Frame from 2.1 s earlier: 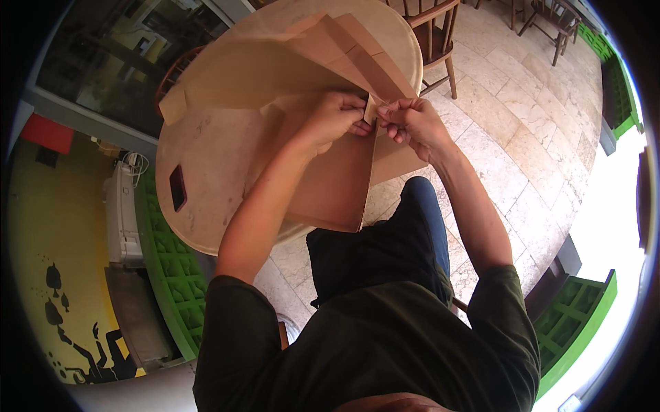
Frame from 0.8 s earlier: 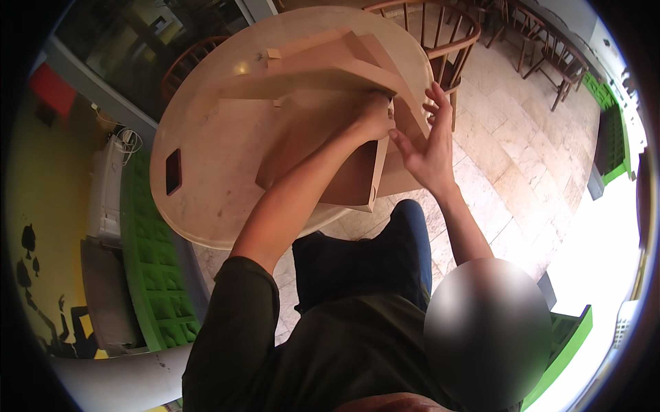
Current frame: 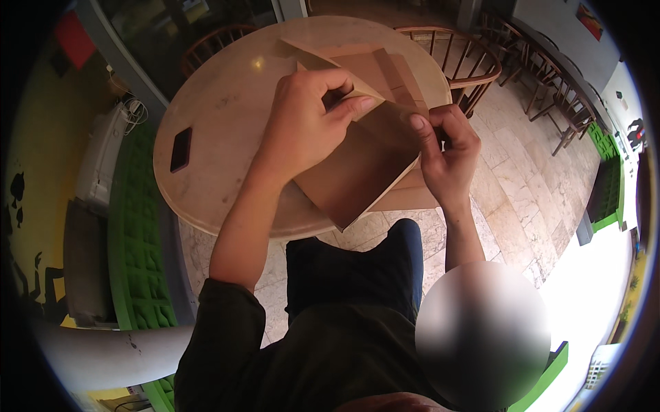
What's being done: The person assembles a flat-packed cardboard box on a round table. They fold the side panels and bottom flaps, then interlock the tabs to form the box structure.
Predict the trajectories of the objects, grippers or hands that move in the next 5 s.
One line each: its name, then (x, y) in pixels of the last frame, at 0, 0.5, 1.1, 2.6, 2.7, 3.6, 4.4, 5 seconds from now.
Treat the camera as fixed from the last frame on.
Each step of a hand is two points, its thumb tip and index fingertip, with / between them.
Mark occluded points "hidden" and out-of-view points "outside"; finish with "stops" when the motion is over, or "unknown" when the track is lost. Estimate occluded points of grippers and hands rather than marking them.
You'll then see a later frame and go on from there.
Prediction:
brown cardboard box: (361, 139) (369, 127) (375, 125) (383, 131) (383, 123) (399, 132) (408, 143) (415, 169)
left hand: (365, 102)/(357, 97) (386, 120)/(382, 119) (394, 120)/(392, 122) (327, 99)/(320, 93) (321, 103)/(310, 98) (339, 126)/(337, 136) (348, 152)/(349, 158) (350, 157)/(351, 156)
right hand: (408, 121)/(412, 118) (401, 121)/(402, 115) (408, 124)/(408, 118) (447, 53)/(454, 50) (447, 46)/(453, 42) (343, 90)/(342, 101) (358, 157)/(353, 153) unknown

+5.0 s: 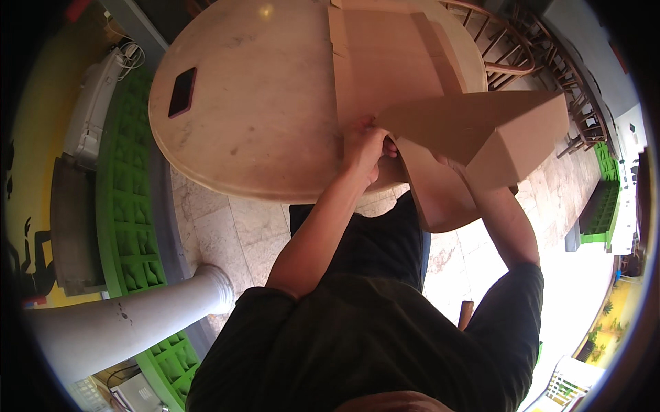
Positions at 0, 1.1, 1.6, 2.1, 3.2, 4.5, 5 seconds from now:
brown cardboard box: (459, 149) (462, 139) (474, 115) (481, 129) (482, 133) (458, 118) (446, 84)
left hand: (391, 122)/(392, 120) (386, 120)/(378, 118) (425, 81)/(419, 69) (456, 76)/(449, 67) (470, 72)/(466, 76) (438, 21)/outside outside

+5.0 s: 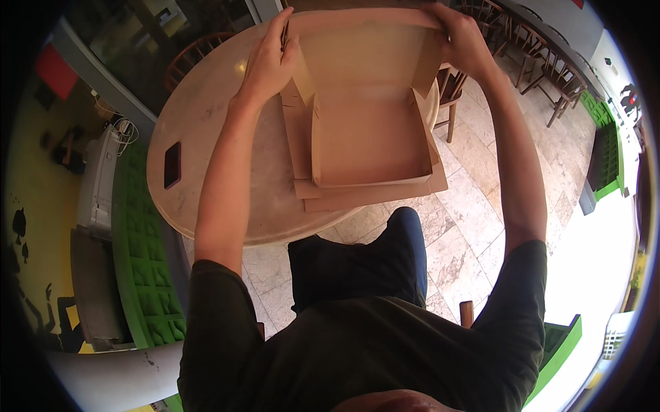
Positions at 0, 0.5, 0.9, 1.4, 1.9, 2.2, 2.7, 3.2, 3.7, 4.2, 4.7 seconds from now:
brown cardboard box: (368, 103) (370, 136) (378, 142) (362, 133) (357, 134) (355, 135) (358, 136) (357, 114) (213, 104) (215, 115) (216, 118)
brown cardboard box: (301, 139) (301, 139) (301, 139) (301, 139) (301, 139) (301, 139) (301, 139) (301, 139) (301, 139) (321, 113) (308, 102)
left hand: (292, 38)/(290, 9) (309, 184)/(321, 147) (334, 185)/(328, 154) (366, 186)/(351, 141) (403, 188)/(390, 147) (402, 195)/(392, 153) (331, 144)/(309, 125) (305, 127)/(295, 120) (179, 125)/(176, 128) (178, 115)/(174, 121) (352, 185)/(340, 157)
right hand: (438, 33)/(423, 7) (422, 180)/(425, 147) (429, 193)/(430, 157) (408, 188)/(412, 154) (407, 185)/(409, 158) (402, 194)/(405, 166) (399, 159)/(407, 133) (411, 128)/(410, 120) (372, 169)/(367, 140) (376, 188)/(365, 162) (385, 64)/(377, 64)

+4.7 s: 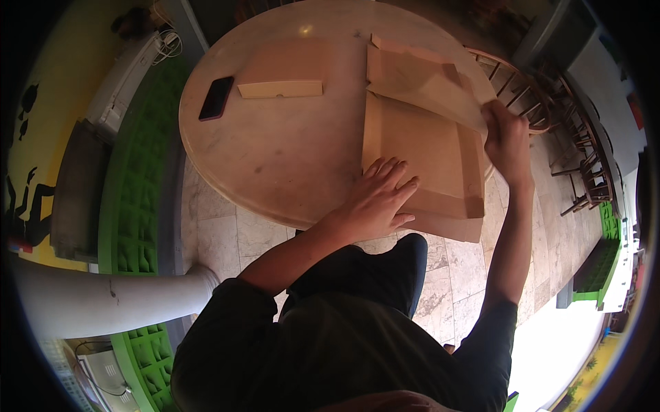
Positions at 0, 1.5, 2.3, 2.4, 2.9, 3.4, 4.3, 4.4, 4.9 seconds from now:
brown cardboard box: (425, 118) (468, 169) (468, 168) (469, 168) (465, 167) (465, 163) (463, 159) (464, 158) (477, 146)
left hand: (412, 208)/(413, 177) (417, 212)/(422, 213) (431, 224)/(427, 231) (430, 224)/(426, 230) (430, 229)/(428, 236) (424, 225)/(425, 227) (427, 218)/(426, 224) (429, 217)/(428, 223) (429, 216)/(417, 226)
right hand: (492, 117)/(486, 113) (442, 235)/(440, 217) (444, 232)/(442, 224) (444, 232)/(441, 224) (442, 231)/(437, 226) (442, 231)/(439, 218) (442, 235)/(432, 220) (442, 234)/(432, 218) (432, 221)/(434, 222)

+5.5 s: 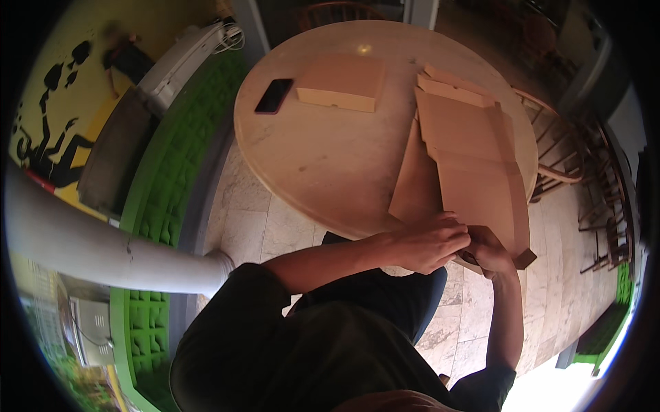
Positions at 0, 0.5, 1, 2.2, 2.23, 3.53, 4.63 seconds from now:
brown cardboard box: (472, 165) (469, 163) (469, 171) (474, 181) (474, 182) (472, 178) (462, 182)
left hand: (453, 258)/(459, 248) (442, 271)/(451, 261) (433, 256)/(427, 256) (435, 230)/(428, 232) (435, 231)/(428, 233) (438, 234)/(437, 234) (498, 213)/(492, 204)
right hand: (459, 245)/(454, 241) (459, 248)/(456, 249) (526, 242)/(527, 241) (443, 244)/(443, 254) (443, 244)/(442, 253) (442, 243)/(436, 246) (485, 227)/(481, 227)

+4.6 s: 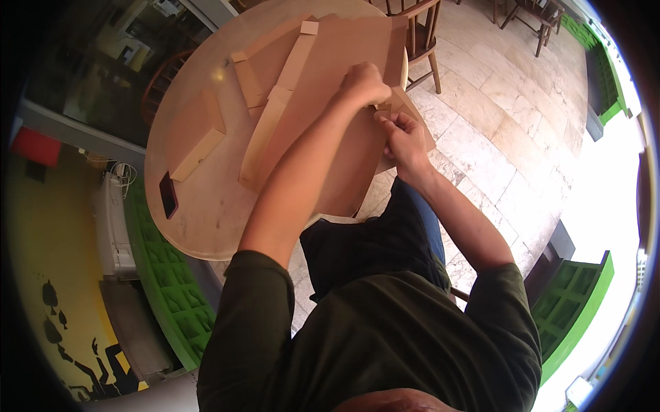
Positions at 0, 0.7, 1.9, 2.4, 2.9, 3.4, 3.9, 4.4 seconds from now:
brown cardboard box: (325, 108) (311, 107) (313, 112) (315, 108) (306, 98) (287, 115) (293, 116) (285, 121)
left hand: (383, 94)/(374, 93) (359, 118)/(359, 118) (362, 117)/(367, 119) (367, 108)/(365, 114) (378, 101)/(366, 110) (280, 11)/(271, 33) (253, 60)/(246, 64) (294, 67)/(287, 60)
right hand: (379, 119)/(378, 122) (372, 117)/(376, 124) (376, 129)/(376, 131) (370, 132)/(372, 128) (376, 56)/(382, 28) (337, 59)/(328, 49) (331, 55)/(335, 58) (309, 62)/(317, 57)

